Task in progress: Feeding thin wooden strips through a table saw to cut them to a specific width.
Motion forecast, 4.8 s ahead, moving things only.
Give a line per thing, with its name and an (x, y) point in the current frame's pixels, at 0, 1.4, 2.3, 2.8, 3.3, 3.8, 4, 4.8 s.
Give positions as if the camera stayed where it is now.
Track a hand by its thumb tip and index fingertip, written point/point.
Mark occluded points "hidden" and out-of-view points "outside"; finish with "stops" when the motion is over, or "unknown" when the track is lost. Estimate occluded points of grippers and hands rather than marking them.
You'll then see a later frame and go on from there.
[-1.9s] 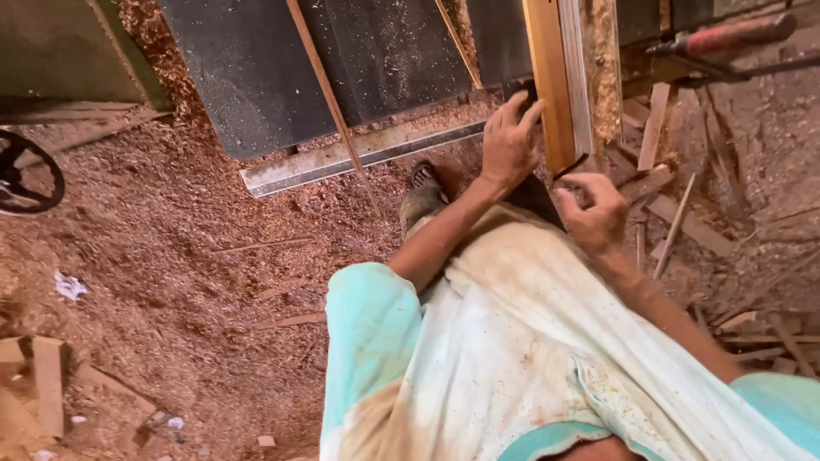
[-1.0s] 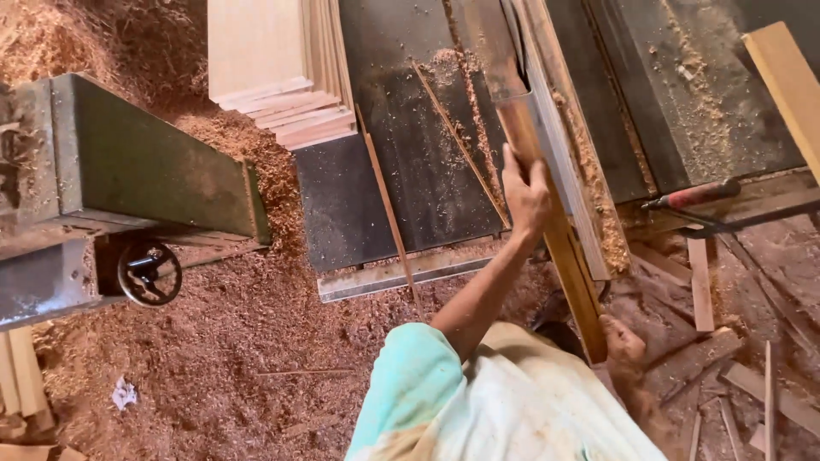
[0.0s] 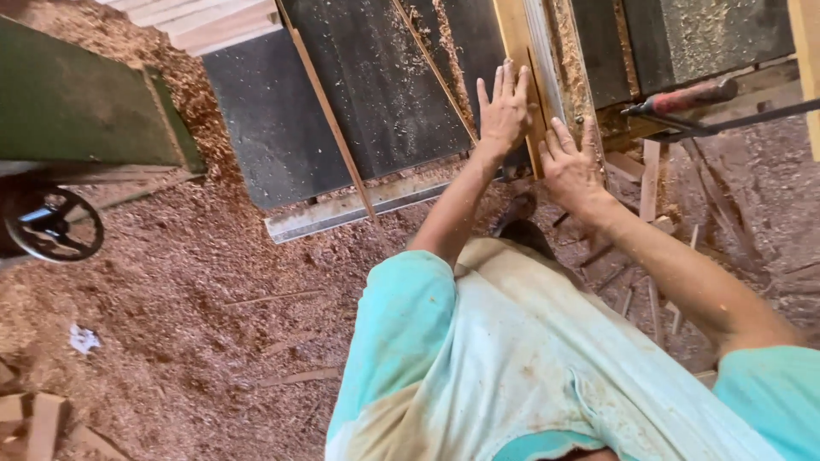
yellow wooden plank: (520, 58) outside (497, 12) outside (518, 103) (455, 141) (384, 113) (360, 106)
thin pale wooden strip: hidden hidden hidden hidden hidden (549, 159) (545, 153) (535, 100)
left hand: (537, 102)/(527, 65) (527, 109)/(528, 87) (509, 54)/(507, 22) (507, 30)/outside (540, 169)/(526, 140) (468, 187)/(443, 157) (438, 170)/(423, 144) (526, 107)/(533, 73)
right hand: (558, 167)/(539, 139) (534, 126)/(529, 93) (504, 79)/(507, 26) (501, 59)/(503, 5) (543, 195)/(538, 160) (575, 223)/(566, 216) (563, 219)/(564, 218) (542, 203)/(541, 181)

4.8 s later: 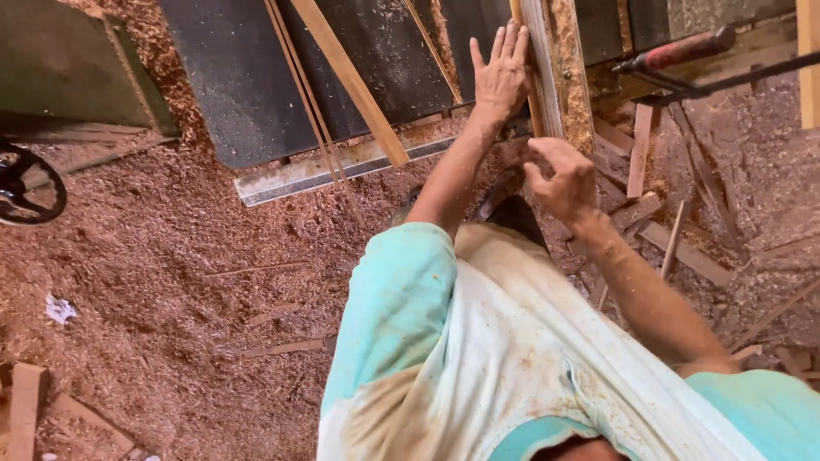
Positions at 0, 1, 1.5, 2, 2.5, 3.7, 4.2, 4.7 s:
thin pale wooden strip: (525, 58) outside outside outside (522, 20) (529, 80) (525, 58) (523, 27)
left hand: (515, 65)/(523, 27) (517, 72)/(510, 31) (477, 188)/(483, 164) (472, 186)/(482, 160) (502, 123)/(518, 88) (527, 93)/(532, 58) (518, 43)/(516, 1) (506, 30)/outside
right hand: (528, 165)/(528, 142) (515, 83)/(516, 52) (519, 39)/outside (541, 105)/(525, 72) (544, 163)/(540, 145) (545, 184)/(546, 175) (535, 140)/(518, 114) (534, 116)/(520, 79)

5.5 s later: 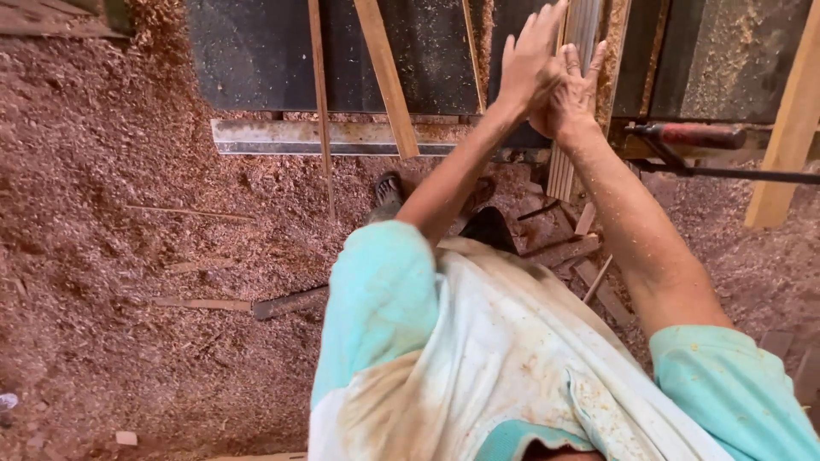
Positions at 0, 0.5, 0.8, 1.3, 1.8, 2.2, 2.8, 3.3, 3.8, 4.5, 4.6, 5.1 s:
yellow wooden plank: (384, 64) (384, 64) (384, 64) (384, 64) (384, 64) (384, 64) (456, 137) (555, 160) (574, 153) (581, 89) (581, 60) (582, 44)
thin pale wooden strip: (561, 28) (565, 5) (560, 37) (552, 93) (537, 136) (375, 119) (384, 26) stops
thin wooden offcut sliver: hidden hidden hidden hidden (509, 128) (355, 95) (352, 74) (222, 197) stops
left hand: (550, 53)/(561, 6) (474, 218)/(497, 190) (471, 223)/(493, 193) (510, 186)/(522, 166) (529, 190)/(521, 178) (383, 173)/(377, 160) (346, 138)/(345, 127) (366, 164)/(327, 152) (550, 133)/(557, 99) (551, 76)/(572, 41) (556, 74)/(573, 36) (568, 79)/(566, 52)
right hand: (522, 99)/(534, 50) (541, 63)/(558, 17) (544, 43)/outside (528, 162)/(542, 137) (553, 204)/(557, 189) (423, 163)/(440, 144) (475, 156)/(456, 161) (523, 222)/(537, 207) (542, 220)/(547, 210) (532, 170)/(541, 139) (516, 162)/(546, 127) (534, 152)/(544, 121)

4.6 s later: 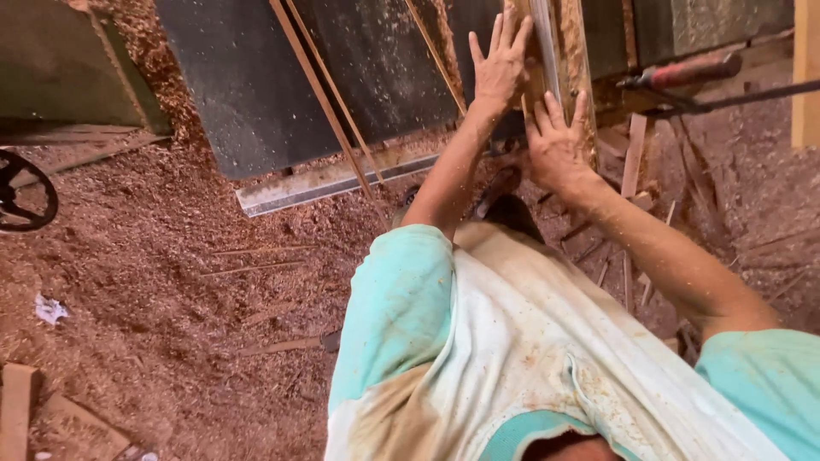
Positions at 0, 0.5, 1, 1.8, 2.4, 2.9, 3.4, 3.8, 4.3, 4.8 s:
yellow wooden plank: (527, 45) (525, 31) (525, 29) (519, 1) (528, 66) (539, 141) (543, 115) (532, 120) (533, 97) (530, 66)
left hand: (525, 57)/(529, 17) (535, 59)/(525, 35) (532, 52)/(517, 24) (497, 184)/(504, 156) (503, 164)/(513, 130) (509, 110)/(544, 76) (555, 106)/(511, 56) (540, 135)/(532, 101) (525, 70)/(527, 34) (513, 53)/(523, 12)
right hand: (504, 153)/(525, 112) (524, 137)/(525, 104) (522, 113)/(522, 75) (523, 76)/(515, 18) (531, 142)/(527, 88) (564, 221)/(557, 215) (552, 226)/(548, 216) (553, 209)/(556, 206) (534, 178)/(523, 141) (544, 145)/(524, 98)

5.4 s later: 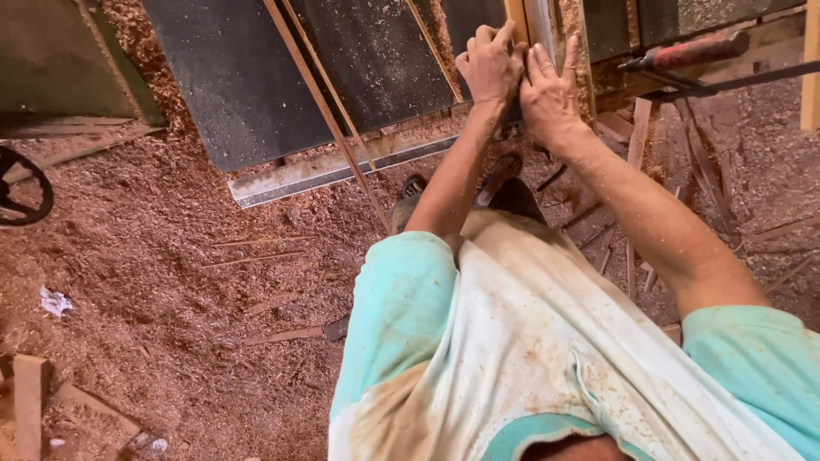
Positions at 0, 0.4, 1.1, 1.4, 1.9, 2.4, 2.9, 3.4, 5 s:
yellow wooden plank: (516, 23) outside outside outside outside outside (506, 57) (506, 57) hidden
narrow yellow wooden strip: hidden hidden hidden hidden hidden hidden (532, 32) (545, 116) (498, 188)
left hand: (525, 43)/(512, 23) (523, 25)/(512, 3) (511, 106)/(505, 72) (494, 196)/(503, 172) (495, 211)/(505, 182) (493, 223)/(497, 192) (491, 168)/(492, 141) (554, 160)/(541, 139) (505, 145)/(496, 146)
right hand: (517, 99)/(515, 61) (516, 87)/(519, 52) (525, 54)/(518, 15) (526, 37)/outside outside outside (524, 116)/(525, 79) (555, 191)/(574, 180) (550, 207)/(548, 196)

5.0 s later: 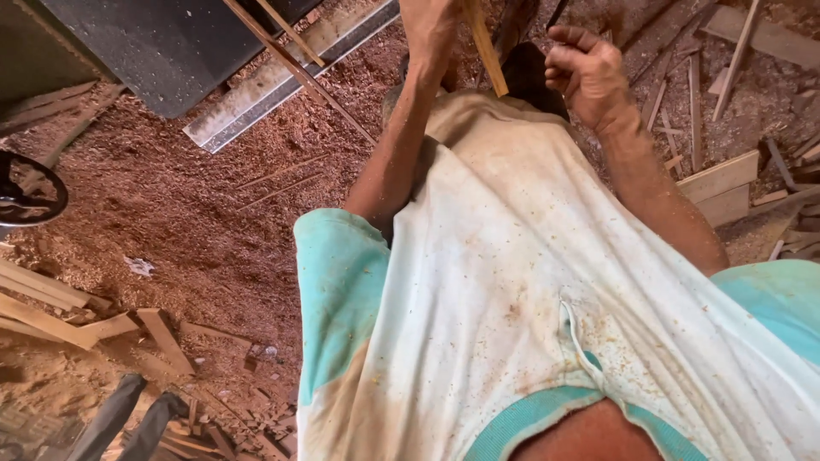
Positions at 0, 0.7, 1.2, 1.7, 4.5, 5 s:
thin pale wooden strip: (290, 32) (290, 32) (290, 32) (290, 32) (290, 32) outside
narrow yellow wooden strip: (484, 45) (494, 7) outside outside outside outside
long reddish-brown wooden strip: (295, 67) (295, 67) (295, 67) (295, 67) (295, 67) outside
left hand: outside outside (542, 7)/outside outside outside outside
right hand: (554, 51)/(550, 37) (567, 38)/outside (567, 37)/outside (553, 43)/outside outside outside

